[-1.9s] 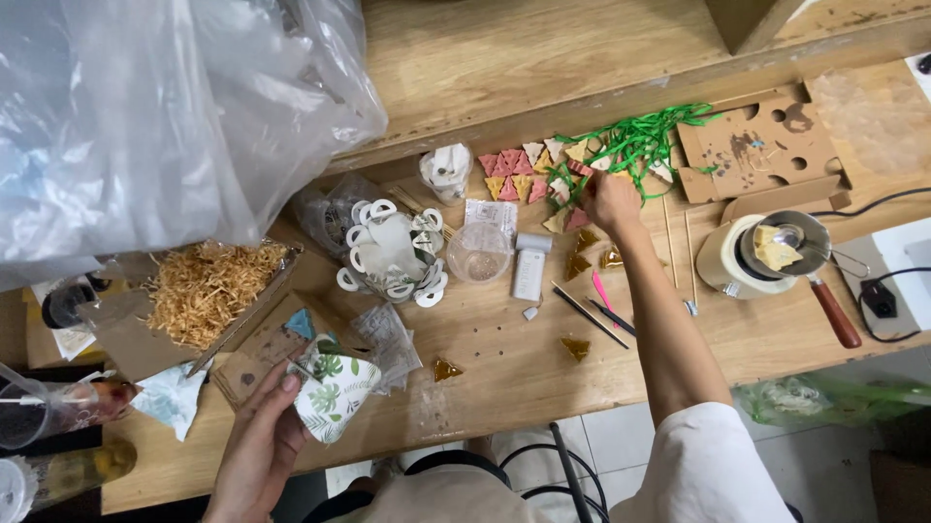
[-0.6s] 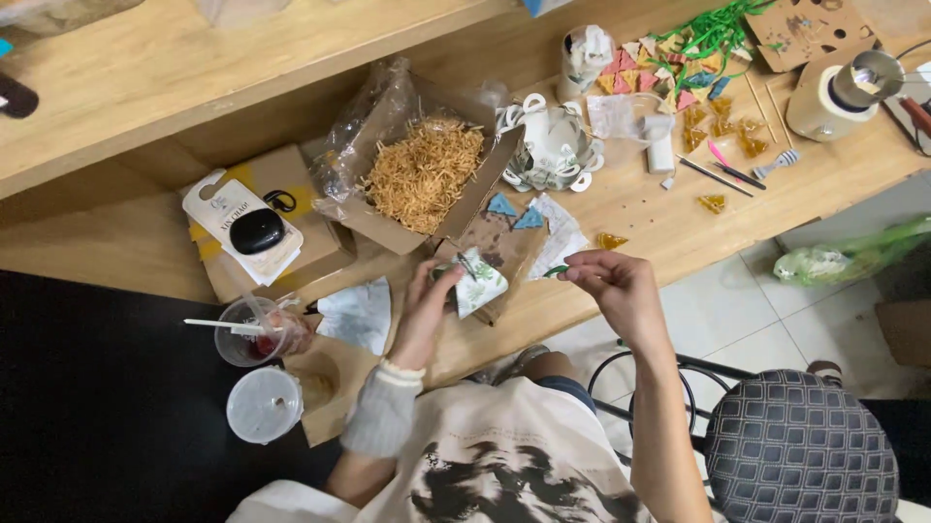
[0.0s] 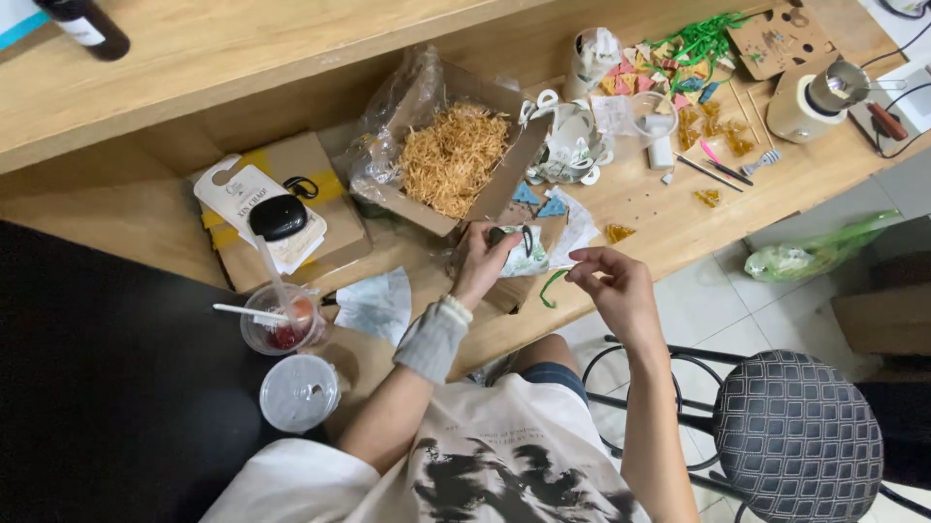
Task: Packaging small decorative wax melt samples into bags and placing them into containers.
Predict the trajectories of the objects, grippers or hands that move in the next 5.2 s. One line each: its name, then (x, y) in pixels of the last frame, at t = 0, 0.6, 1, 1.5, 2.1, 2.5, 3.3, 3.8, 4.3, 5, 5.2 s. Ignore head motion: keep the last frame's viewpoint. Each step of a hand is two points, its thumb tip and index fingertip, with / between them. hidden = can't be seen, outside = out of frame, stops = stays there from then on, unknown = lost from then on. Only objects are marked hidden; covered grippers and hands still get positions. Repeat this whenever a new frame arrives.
green ribbon: (548, 285) (535, 248) (523, 248) (519, 246) (523, 242) (520, 246) (522, 261) (520, 283) (525, 278) (523, 273) (526, 265)
left hand: (517, 238)/(498, 230) (512, 246)/(504, 234) (515, 254)/(515, 243) (504, 243)/(500, 243) (496, 236)/(504, 236) (482, 246)/(479, 236) (492, 293)/(496, 298) (513, 276)/(510, 270) (509, 275)/(520, 293) (487, 280)/(497, 275) (467, 273)/(477, 266)
right hand: (578, 275)/(573, 260) (545, 251)/(549, 240) (535, 241)/(536, 236) (538, 246)/(537, 242) (547, 238)/(546, 238) (555, 235)/(556, 237) (552, 285)/(554, 295) (528, 301)/(521, 297) (533, 281)/(538, 276) (564, 278)/(565, 269) (578, 276)/(580, 264)

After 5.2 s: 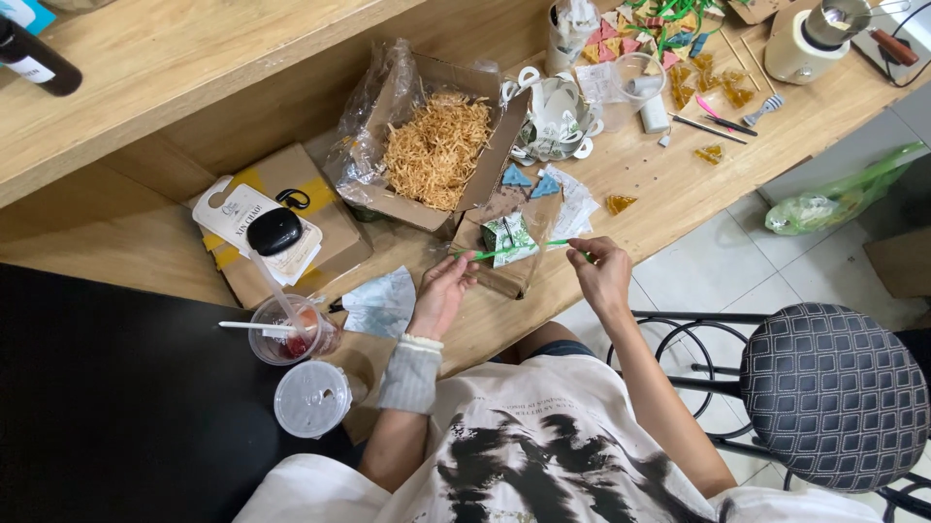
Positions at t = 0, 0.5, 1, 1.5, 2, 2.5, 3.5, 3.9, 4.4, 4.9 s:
left hand: (461, 264)/(470, 256) (453, 264)/(452, 263) (501, 259)/(501, 250) (488, 252)/(486, 251) (513, 271)/(511, 270) (503, 250)/(509, 239) (511, 249)/(506, 253) (510, 244)/(505, 251) (509, 244)/(506, 245) (504, 249)/(500, 247)
right hand: (571, 252)/(573, 240) (570, 261)/(574, 254) (517, 252)/(531, 239) (530, 245)/(532, 242) (532, 246)/(531, 241) (537, 253)/(531, 246) (521, 248)/(520, 246) (518, 246)/(525, 239) (526, 239)/(526, 242) (519, 263)/(515, 244)

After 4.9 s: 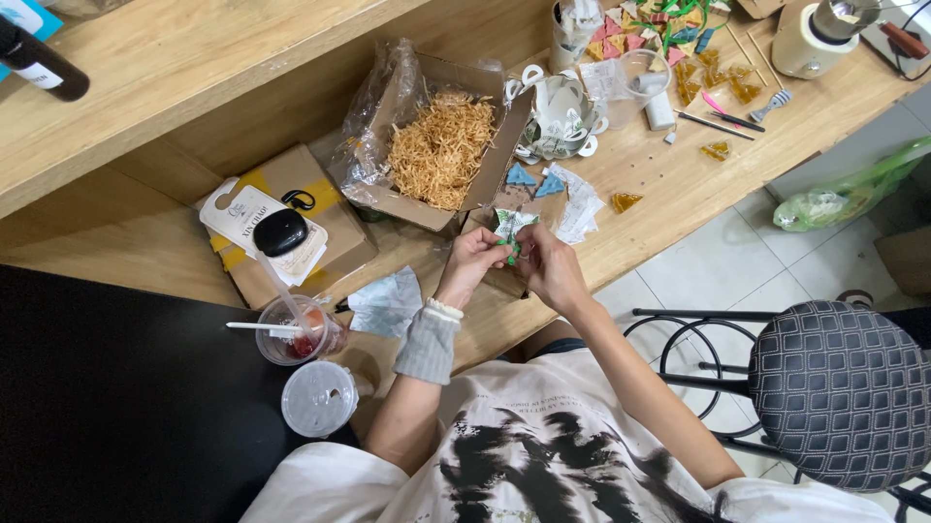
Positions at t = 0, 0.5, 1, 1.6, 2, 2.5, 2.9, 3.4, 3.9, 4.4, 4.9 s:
green ribbon: (511, 248) (509, 250) (511, 246) (518, 251) (522, 250) (519, 247) (511, 247) (504, 238) (504, 231) stops
left hand: (509, 246)/(505, 244) (519, 252)/(517, 248) (507, 256)/(501, 252) (505, 265)/(496, 263) (500, 263)/(491, 262) (503, 258)/(497, 249) (507, 253)/(504, 252) (508, 253)/(504, 246) stops
right hand: (524, 261)/(521, 241) (526, 251)/(521, 242) (519, 256)/(521, 249) (537, 242)/(545, 248) (545, 235)/(554, 241) (533, 254)/(522, 236) (521, 256)/(514, 246) (525, 247)/(524, 240) stops

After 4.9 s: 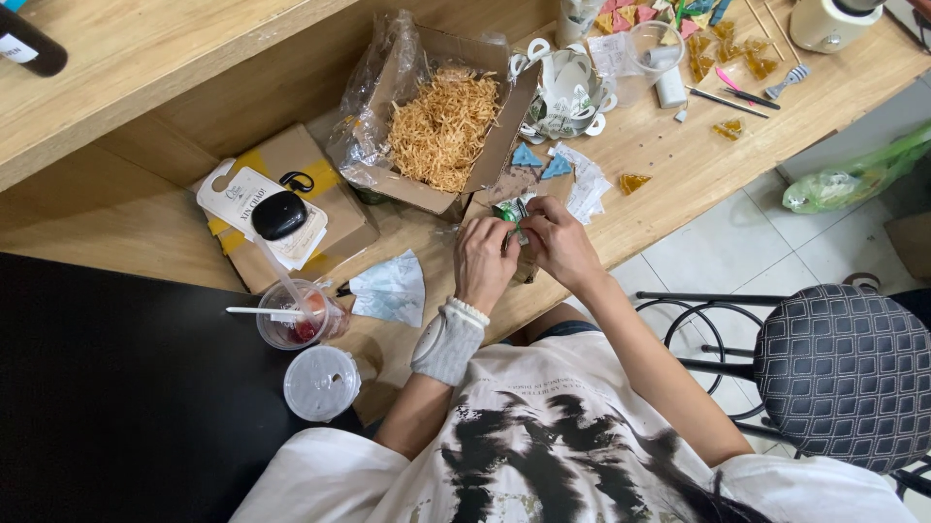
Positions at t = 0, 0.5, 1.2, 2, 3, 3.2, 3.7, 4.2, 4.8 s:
green ribbon: (506, 214) (503, 216) (504, 218) (517, 236) (520, 233) (522, 232) (520, 233) (519, 234) (526, 237)
left hand: (513, 236)/(510, 230) (515, 238)/(510, 237) (517, 236)/(511, 238) (487, 264)/(484, 261) (499, 249)/(497, 217) (500, 245)/(500, 233) (501, 246)/(502, 229) (494, 240)/(494, 243) (488, 263)/(485, 248)
right hand: (528, 235)/(522, 224) (526, 236)/(522, 226) (529, 235)/(524, 226) (559, 222)/(553, 211) (552, 224)/(547, 216) (551, 224)/(546, 217) (549, 224)/(544, 217) (553, 223)/(546, 222) (597, 240)/(587, 231)

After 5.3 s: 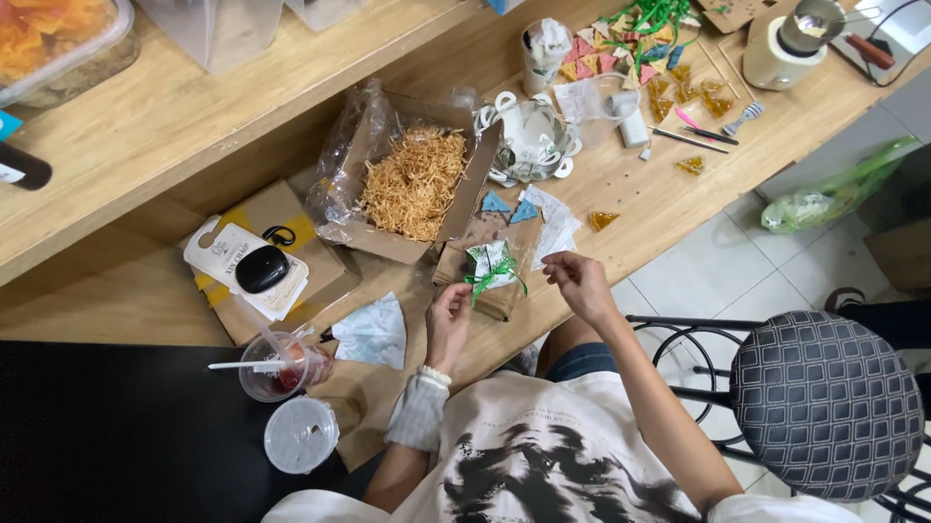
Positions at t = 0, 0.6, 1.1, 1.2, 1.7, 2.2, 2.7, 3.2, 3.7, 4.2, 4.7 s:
small white leaf-patterned gift box: (492, 264) (490, 268) (436, 302) (422, 325) (412, 333) (418, 323) stops
green ribbon: (493, 273) (490, 277) (442, 313) (426, 335) (415, 345) (423, 331) stops
small clear bag with instruction card: (579, 100) (579, 100) (579, 100) (579, 100) (579, 100) (579, 100) (579, 100) (579, 100) (579, 100) (579, 100) (541, 120)
left hand: (467, 296)/(471, 291) (474, 297)/(469, 293) (432, 339)/(429, 337) (421, 355)/(417, 354) (406, 362)/(400, 354) (411, 322)/(385, 315) (592, 248)/(581, 238) (563, 220)/(545, 202) (577, 203)/(549, 182) (654, 137)/(636, 119) (664, 207)/(641, 205)
right hand: (552, 268)/(545, 264) (519, 282)/(519, 278) (477, 306)/(471, 305) (461, 329)/(453, 326) (494, 350)/(495, 350) (631, 295)/(644, 298) (835, 319)/(850, 327) unknown

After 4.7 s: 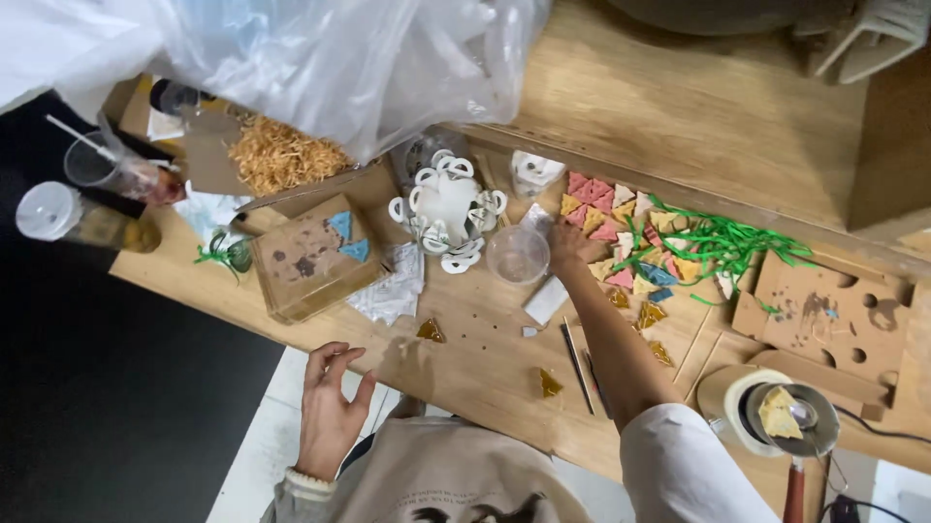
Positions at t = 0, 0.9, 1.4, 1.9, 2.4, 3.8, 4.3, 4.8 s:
small clear bag with instruction card: (538, 222) (527, 246) (324, 274) (245, 236) (170, 225) (222, 235) (216, 218) (240, 225)
blue triangular wax melt: (355, 251) (355, 251) (355, 251) (361, 240) (367, 228) (287, 243) (292, 233) (292, 259)
left hand: (370, 378)/(358, 355) (393, 335)/(385, 306) (301, 273)/(315, 271) (230, 243)/(240, 257) (144, 229)/(154, 252) (215, 218)/(240, 221) (219, 211)/(262, 209) (233, 226)/(274, 211)
right hand: (553, 250)/(558, 220) (528, 262)/(532, 249) (365, 297)/(379, 288) (271, 270)/(283, 242) (345, 236)/(346, 199) (261, 257)/(246, 225) (214, 243)/(217, 211) (284, 238)/(283, 229)

